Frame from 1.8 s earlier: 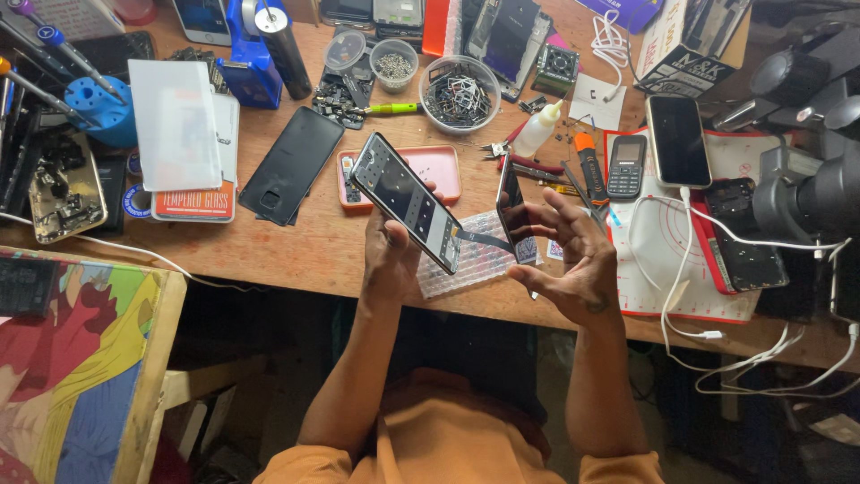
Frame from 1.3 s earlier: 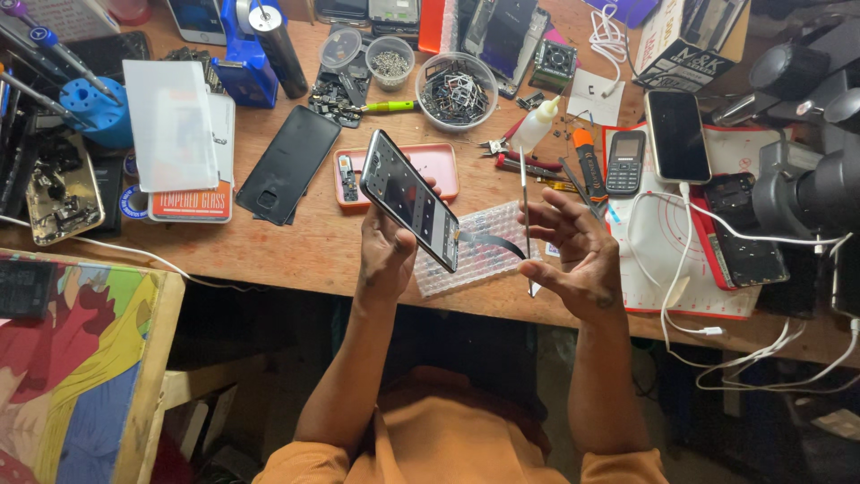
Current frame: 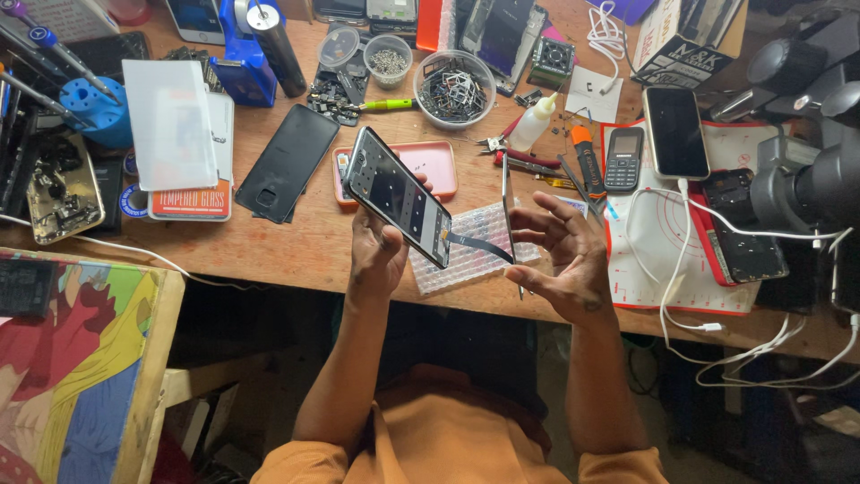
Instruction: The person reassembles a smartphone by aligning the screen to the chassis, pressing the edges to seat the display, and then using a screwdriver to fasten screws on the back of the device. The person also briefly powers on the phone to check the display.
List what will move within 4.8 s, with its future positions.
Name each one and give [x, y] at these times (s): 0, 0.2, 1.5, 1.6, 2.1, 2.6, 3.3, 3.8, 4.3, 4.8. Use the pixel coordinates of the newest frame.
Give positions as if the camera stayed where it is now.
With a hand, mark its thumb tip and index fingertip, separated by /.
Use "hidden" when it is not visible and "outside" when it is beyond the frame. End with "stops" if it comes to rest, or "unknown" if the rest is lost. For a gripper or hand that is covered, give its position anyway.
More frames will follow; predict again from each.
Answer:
smartphone chassis: [399, 196] [405, 200] [431, 207] [430, 207] [429, 207] [426, 207] stops
black smartphone screen panel: [511, 219] [510, 220] [459, 196] [459, 196] [446, 200] [438, 201] [433, 205] stops
left hand: [391, 237]/[402, 177] [402, 239]/[407, 176] [443, 240]/[435, 173] [442, 240]/[435, 174] [444, 238]/[431, 175] [448, 238]/[436, 186] stops
right hand: [509, 271]/[537, 196] [508, 269]/[536, 195] [472, 253]/[477, 170] [470, 252]/[474, 170] [462, 253]/[467, 169] [459, 258]/[459, 174] [454, 263]/[452, 177] [451, 262]/[449, 179] stops

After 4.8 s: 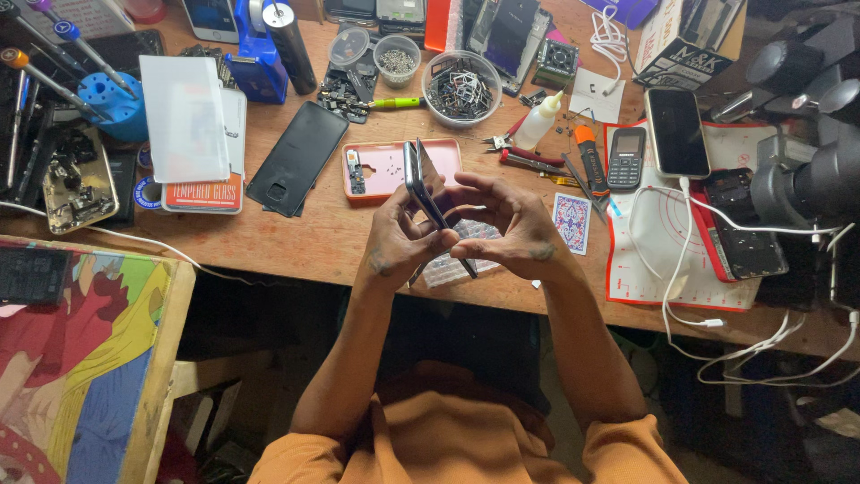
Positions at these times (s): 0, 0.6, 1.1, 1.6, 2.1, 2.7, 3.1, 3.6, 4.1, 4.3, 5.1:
smartphone chassis: [430, 206] [431, 207] [430, 207] [436, 207] [478, 240] [511, 310] [511, 304] [486, 265] [450, 214] [456, 224] [464, 245]
black smartphone screen panel: [437, 202] [437, 202] [435, 204] [442, 206] [468, 231] hidden hidden hidden hidden hidden hidden
left hand: [454, 233]/[443, 181] [455, 236]/[437, 182] [454, 237]/[443, 191] [467, 244]/[446, 195] [436, 255]/[457, 190] [490, 332]/[558, 258] [498, 368]/[554, 278] [463, 330]/[505, 247] [448, 257]/[456, 191] [449, 262]/[463, 197] [451, 274]/[471, 215]
right hand: [457, 257]/[455, 179] [458, 259]/[456, 183] [462, 269]/[457, 193] [465, 270]/[472, 186] [535, 277]/[465, 214] [553, 306]/[467, 262] [493, 246]/[495, 249] [518, 237]/[489, 240] [537, 262]/[537, 214] [529, 277]/[528, 236] [479, 240]/[477, 229]

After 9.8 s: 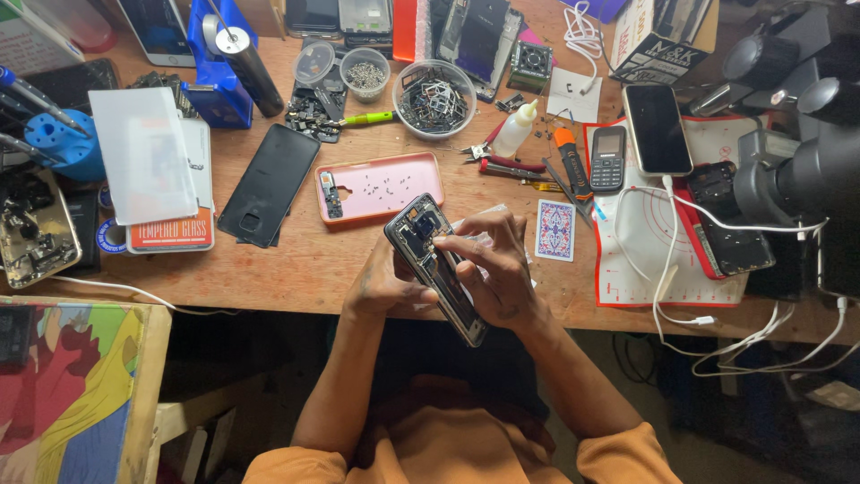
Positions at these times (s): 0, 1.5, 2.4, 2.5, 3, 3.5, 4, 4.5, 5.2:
left hand: [433, 297]/[441, 227] [440, 313]/[466, 236] [436, 317]/[463, 248] [436, 317]/[463, 248] [435, 314]/[465, 242] [434, 314]/[465, 244] [435, 315]/[465, 242] [433, 311]/[463, 230] [444, 292]/[452, 238]
right hand: [459, 267]/[439, 240] [458, 258]/[456, 216] [462, 255]/[459, 215] [461, 256]/[459, 217] [460, 256]/[457, 213] [466, 255]/[460, 212] [466, 250]/[460, 213] [469, 261]/[459, 214] [498, 255]/[501, 211]

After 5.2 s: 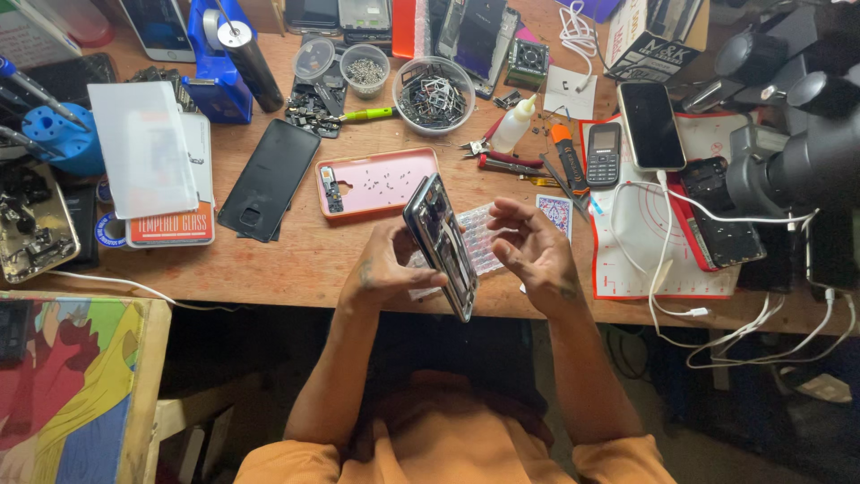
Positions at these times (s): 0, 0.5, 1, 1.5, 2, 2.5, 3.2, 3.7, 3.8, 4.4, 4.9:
smartphone chassis: [442, 247] [453, 216] [446, 199] [442, 196] [448, 196] [451, 195] [466, 185] [458, 190] [459, 191] [455, 194] [452, 197]
black smartphone screen panel: hidden [444, 214] [436, 197] [436, 196] [445, 195] [449, 195] [466, 184] [458, 190] [459, 191] [455, 194] [452, 197]
left hand: [443, 284]/[450, 231] [467, 241]/[446, 199] [468, 218]/[428, 185] [471, 216]/[419, 189] [486, 216]/[428, 192] [477, 204]/[428, 190] [408, 171]/[406, 158] [408, 148]/[412, 119] [409, 146]/[419, 118] [404, 151]/[419, 134] [402, 150]/[415, 140]
right hand: [496, 248]/[498, 206] [485, 279]/[470, 228] [474, 281]/[473, 226] [457, 254]/[468, 222] [463, 247]/[467, 232] [467, 242]/[470, 231] [487, 233]/[475, 218] [486, 234]/[471, 227] [486, 236]/[472, 228] [481, 237]/[467, 228] [480, 233]/[461, 220]

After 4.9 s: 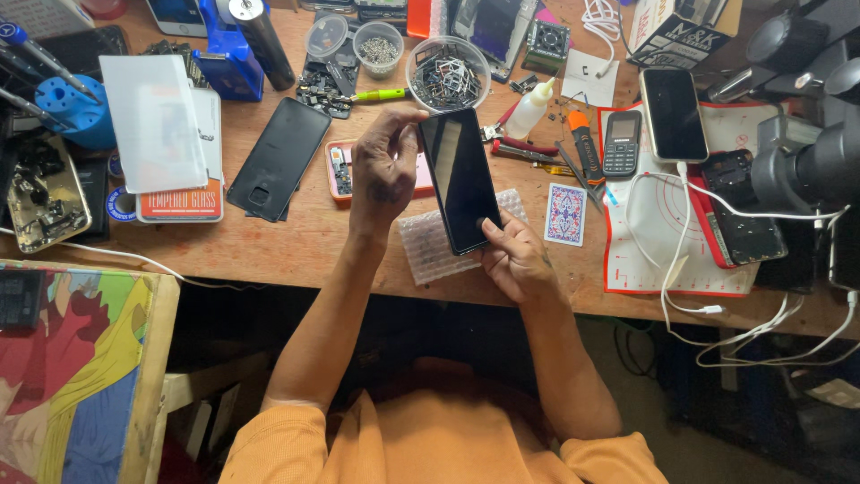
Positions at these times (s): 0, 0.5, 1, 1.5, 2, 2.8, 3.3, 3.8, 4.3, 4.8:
smartphone chassis: [461, 180] [460, 184] [460, 185] [460, 182] [461, 183] [460, 185] [453, 194] [449, 200] [447, 207] [457, 204]
black smartphone screen panel: [461, 180] [460, 184] [460, 185] [460, 182] [461, 183] [460, 185] [453, 194] [449, 200] [447, 207] [457, 204]
left hand: [411, 128]/[424, 118] [415, 132]/[422, 122] [408, 135]/[421, 122] [414, 120]/[422, 122] [422, 122]/[422, 126] [420, 126]/[420, 129] [439, 131]/[451, 124] [442, 140]/[447, 136] [434, 139]/[439, 141] [410, 154]/[413, 158]
right hand: [489, 218]/[470, 205] [485, 220]/[468, 203] [485, 223]/[469, 203] [482, 224]/[471, 202] [482, 228]/[474, 206] [481, 230]/[473, 209] [472, 240]/[468, 223] [472, 246]/[466, 223] [472, 250]/[462, 232] [482, 247]/[474, 225]

